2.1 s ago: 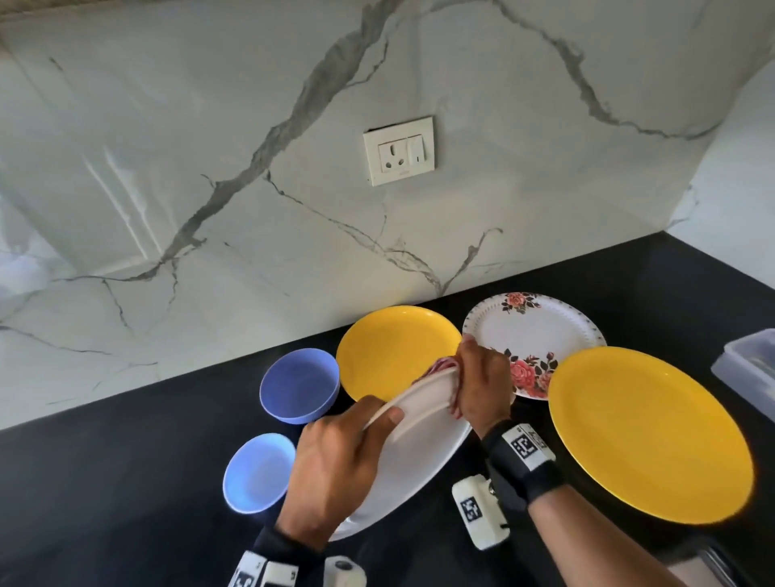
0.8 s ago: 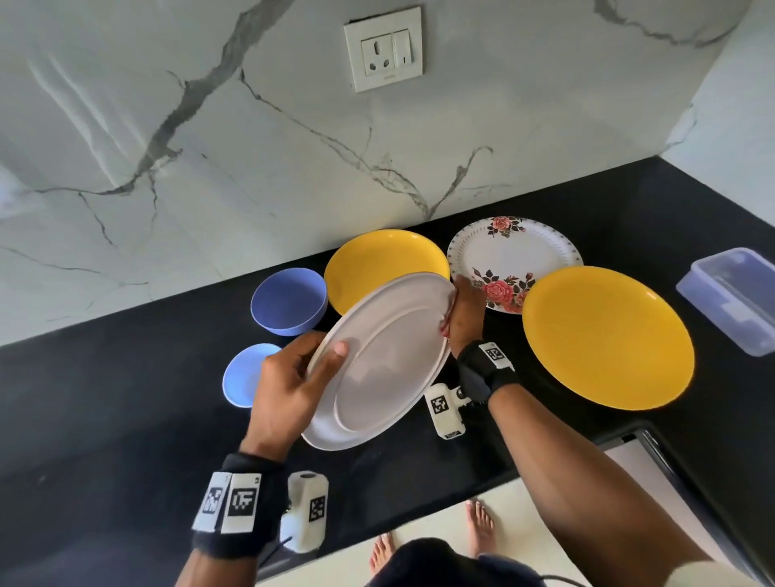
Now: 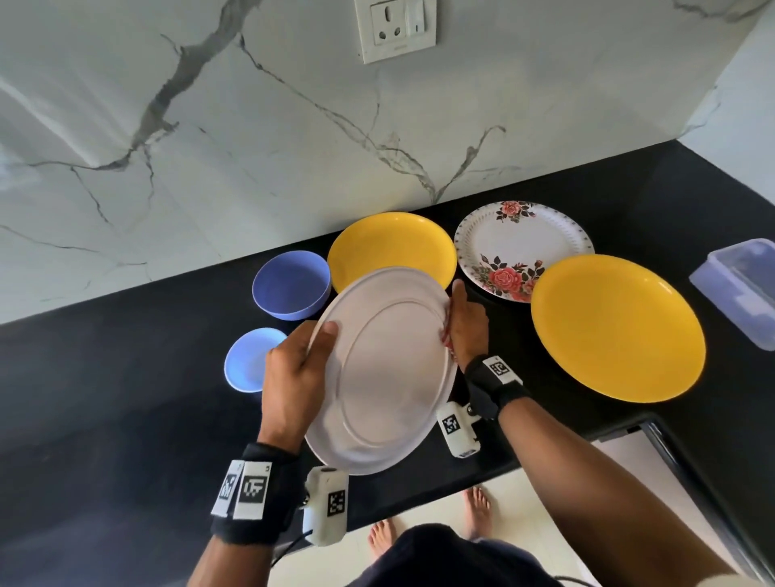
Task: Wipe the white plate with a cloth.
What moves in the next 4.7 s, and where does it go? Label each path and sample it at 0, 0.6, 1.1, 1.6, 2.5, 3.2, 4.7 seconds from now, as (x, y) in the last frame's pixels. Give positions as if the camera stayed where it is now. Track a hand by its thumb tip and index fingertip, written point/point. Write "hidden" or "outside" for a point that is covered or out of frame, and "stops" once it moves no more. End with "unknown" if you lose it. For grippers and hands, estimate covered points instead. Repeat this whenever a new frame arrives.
white plate with blue patterned rim: (381, 369) (377, 362) (371, 363) (379, 361) (374, 355) (366, 358) (379, 325)
red and white checked cloth: (448, 335) (369, 360) (394, 327) (368, 331) (351, 341) (422, 376) (466, 341)
left hand: (327, 328)/(320, 364) (318, 324)/(323, 352) (308, 325)/(320, 354) (317, 321)/(331, 343) (279, 315)/(325, 314) (290, 327)/(320, 348) (328, 314)/(329, 339)
right hand: (460, 282)/(452, 324) (367, 313)/(362, 325) (376, 326)/(377, 288) (351, 333)/(341, 292) (326, 343)/(316, 300) (398, 370)/(417, 329) (450, 293)/(441, 293)

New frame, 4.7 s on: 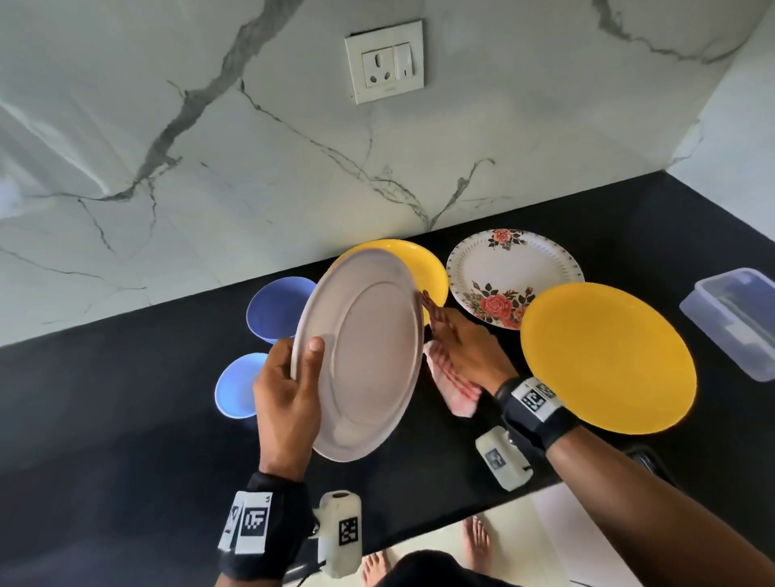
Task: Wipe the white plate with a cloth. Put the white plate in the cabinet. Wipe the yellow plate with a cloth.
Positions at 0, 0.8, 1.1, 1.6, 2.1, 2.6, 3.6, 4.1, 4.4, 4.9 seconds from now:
white plate with blue patterned rim: (361, 353) (380, 325) (278, 264) hidden hidden outside outside outside hidden hidden
red and white checked cloth: (451, 369) (450, 399) (450, 399) (450, 399) (450, 399) (450, 399) (450, 399) (450, 399) (450, 399) (445, 389)
left hand: (310, 344)/(312, 367) (333, 371)/(341, 334) (37, 361)/(105, 341) unknown
right hand: (438, 321)/(429, 321) (445, 294)/(438, 245) (429, 257)/(423, 216) unknown

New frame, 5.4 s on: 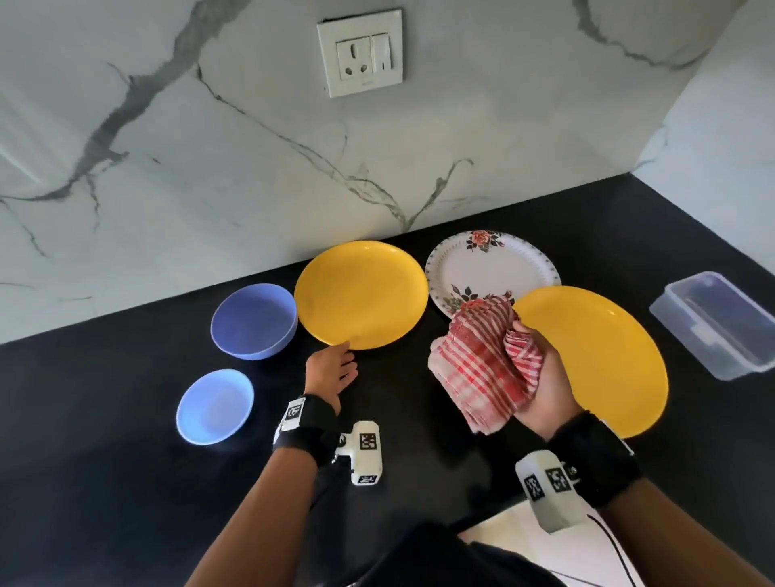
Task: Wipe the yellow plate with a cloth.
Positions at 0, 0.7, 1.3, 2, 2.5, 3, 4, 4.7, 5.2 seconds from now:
red and white checked cloth: (484, 363) (462, 311) (388, 358) (358, 391) (425, 367) (372, 335) (415, 335) (363, 395) (431, 408)
smaller yellow plate: (361, 294) (361, 287) (356, 353) (381, 368) (386, 367) (391, 375) (394, 375) (382, 385) (371, 375)
left hand: (346, 346)/(348, 348) (347, 331)/(334, 327) (315, 349)/(305, 338) (309, 352)/(371, 353) (304, 350)/(317, 330) (308, 339)/(328, 328) (309, 340)/(325, 327) (317, 354)/(322, 341) (299, 351)/(304, 334)
right hand: (517, 329)/(477, 328) (499, 308)/(475, 297) (409, 334)/(394, 323) (353, 406)/(336, 375) (416, 373)/(408, 344) (343, 357)/(328, 331) (393, 362)/(383, 347) (359, 436)/(329, 414) (430, 428)/(406, 404)

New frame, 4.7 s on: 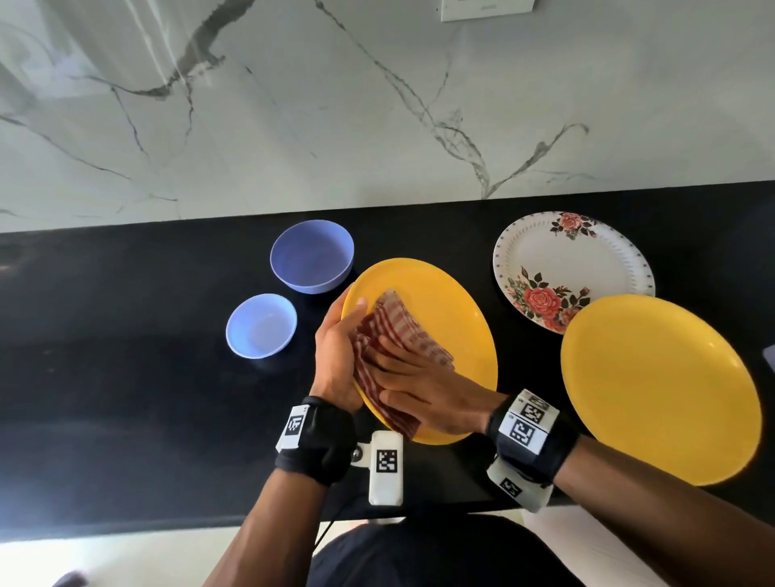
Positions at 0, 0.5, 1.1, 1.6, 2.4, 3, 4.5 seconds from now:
red and white checked cloth: (397, 355) (469, 384) (411, 310) (426, 377) (399, 324) (401, 289) (387, 341)
smaller yellow plate: (420, 350) (412, 335) (430, 349) (422, 348) (422, 348) (416, 351) (413, 359)
left hand: (362, 301)/(371, 290) (346, 294)/(354, 279) (352, 285)/(388, 292) (343, 295)/(360, 288) (321, 278)/(376, 287) (360, 294)/(369, 283) (311, 304)/(361, 303)
right hand: (385, 393)/(361, 363) (458, 406)/(439, 376) (381, 328)/(373, 293) (419, 421)/(392, 399) (383, 359)/(363, 322) (377, 304)/(377, 263) (352, 359)/(350, 312)

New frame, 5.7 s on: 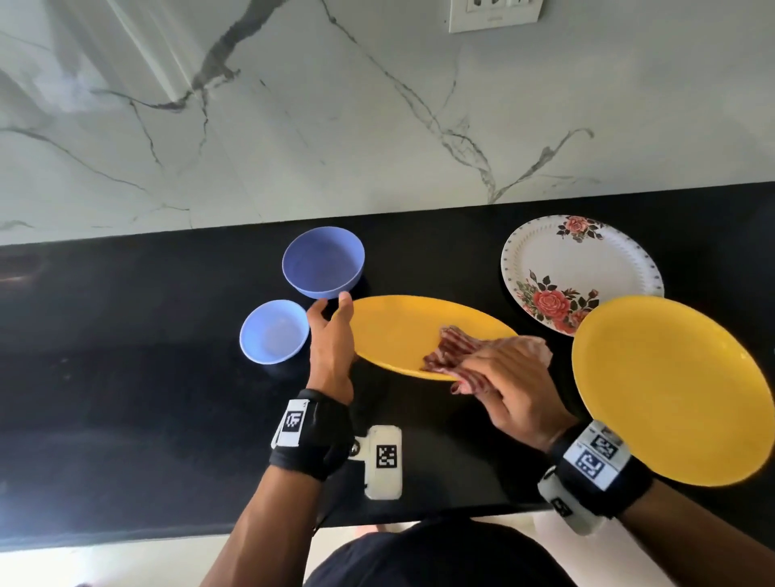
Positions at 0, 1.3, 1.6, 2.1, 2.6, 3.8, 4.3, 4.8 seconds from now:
red and white checked cloth: (478, 357) (440, 247) (498, 265) (479, 255) (455, 267) (506, 296) (498, 264) (510, 294)
smaller yellow plate: (426, 336) (435, 313) (423, 302) (436, 305) (428, 322) (424, 333) stops
left hand: (338, 289)/(334, 294) (452, 286)/(412, 268) (409, 299)/(369, 286) (447, 293)/(421, 281) (472, 301)/(449, 261) (399, 316)/(376, 314) (444, 315)/(422, 302) (365, 290)/(370, 320)
right hand: (465, 378)/(462, 365) (442, 206)/(457, 245) (512, 226)/(487, 269) (492, 211)/(491, 259) (464, 218)/(463, 250) (513, 264)/(510, 290) (505, 225)/(500, 267) (531, 255)/(509, 267)

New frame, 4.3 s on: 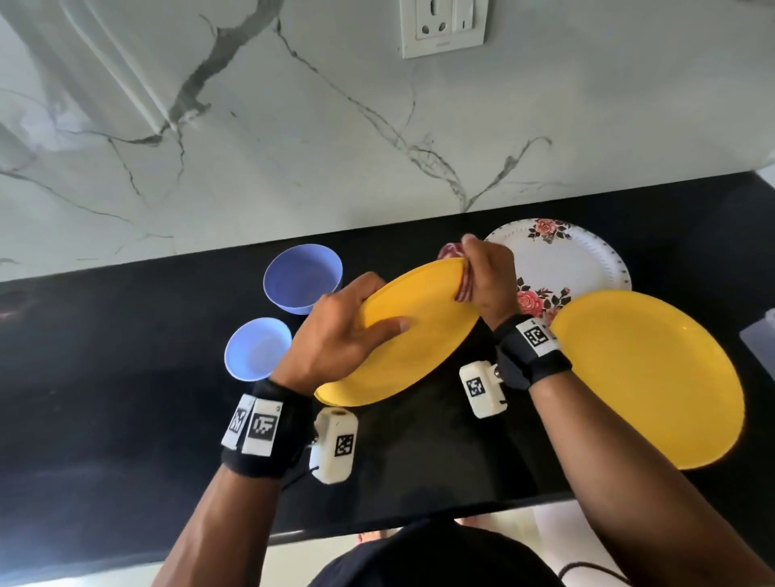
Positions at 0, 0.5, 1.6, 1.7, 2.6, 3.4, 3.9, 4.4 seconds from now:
red and white checked cloth: (460, 269) (480, 297) (395, 338) (384, 330) (382, 338) (445, 312) (437, 367) (378, 359)
smaller yellow plate: (397, 333) (398, 338) (395, 344) (393, 338) (390, 338) (394, 346) (390, 331) (370, 327)
left hand: (408, 320)/(388, 309) (330, 301)/(343, 330) (319, 297)/(351, 301) (317, 294)/(350, 299) (311, 295)/(345, 306) (330, 305)/(356, 317) (326, 296)/(353, 304) (304, 287)/(331, 300)
right hand: (463, 231)/(462, 271) (496, 259)/(478, 272) (368, 368)/(360, 323) (357, 367)/(345, 324) (353, 376)/(343, 329) (427, 315)/(441, 282) (404, 370)/(424, 333) (345, 390)/(346, 335)

